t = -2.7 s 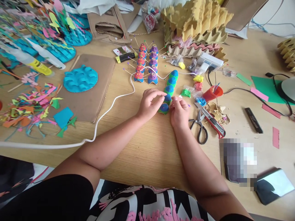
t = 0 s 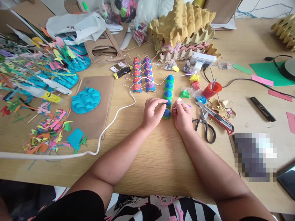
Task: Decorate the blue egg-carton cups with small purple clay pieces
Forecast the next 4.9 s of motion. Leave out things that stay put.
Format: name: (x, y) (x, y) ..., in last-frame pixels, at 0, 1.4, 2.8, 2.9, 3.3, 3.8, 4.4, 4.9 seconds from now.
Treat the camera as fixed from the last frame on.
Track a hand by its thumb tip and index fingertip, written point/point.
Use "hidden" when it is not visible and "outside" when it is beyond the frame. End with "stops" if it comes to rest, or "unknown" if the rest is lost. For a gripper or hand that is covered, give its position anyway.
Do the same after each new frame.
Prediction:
right hand: (176, 99)/(173, 108) (173, 101)/(170, 107) (171, 101)/(172, 105) (171, 101)/(171, 105) (169, 102)/(171, 106) (169, 101)/(171, 105) (174, 99)/(175, 110) (172, 101)/(173, 106)

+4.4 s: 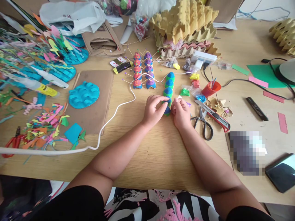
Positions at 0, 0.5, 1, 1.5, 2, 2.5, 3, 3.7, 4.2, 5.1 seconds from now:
left hand: (166, 101)/(168, 100) (166, 102)/(168, 100) (166, 101)/(168, 100) (166, 102)/(168, 100) (167, 102)/(168, 100) (171, 104)/(171, 103) (169, 102)/(168, 103) stops

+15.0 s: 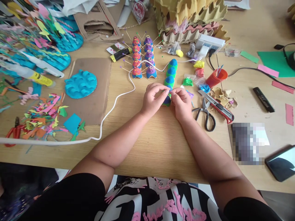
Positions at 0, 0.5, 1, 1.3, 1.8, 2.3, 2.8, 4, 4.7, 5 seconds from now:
small purple clay piece: (169, 90) (170, 91) (170, 90) (163, 83) hidden hidden hidden (166, 101) (167, 100) hidden
left hand: (169, 89)/(169, 91) (170, 90)/(170, 92) (169, 90)/(169, 90) (160, 83)/(162, 83) (135, 73)/(136, 71) (140, 92)/(141, 92) (140, 94)/(140, 95) (163, 101)/(164, 104) (164, 100)/(166, 100) (163, 97)/(164, 99)
right hand: (170, 89)/(171, 94) (171, 89)/(171, 95) (171, 88)/(172, 93) (176, 85)/(176, 96) (181, 83)/(179, 99) (178, 83)/(179, 98) stops

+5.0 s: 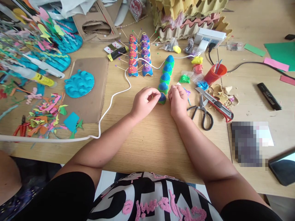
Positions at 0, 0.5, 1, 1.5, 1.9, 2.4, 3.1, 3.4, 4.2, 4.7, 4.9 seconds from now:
left hand: (158, 95)/(159, 96) (160, 98)/(160, 92) (161, 96)/(162, 90) (163, 97)/(163, 91) (159, 90)/(160, 88) (158, 93)/(159, 89) (156, 93)/(159, 89) (156, 93)/(159, 89) (158, 90)/(159, 88) (159, 101)/(163, 89) (158, 102)/(164, 90)
right hand: (173, 80)/(173, 95) (172, 80)/(172, 95) (172, 80)/(172, 96) (170, 82)/(171, 96) (170, 82)/(170, 95) (165, 84)/(168, 90) (167, 82)/(168, 90) (171, 77)/(168, 93) (168, 81)/(168, 92) (169, 88)/(168, 96) (169, 93)/(168, 102)

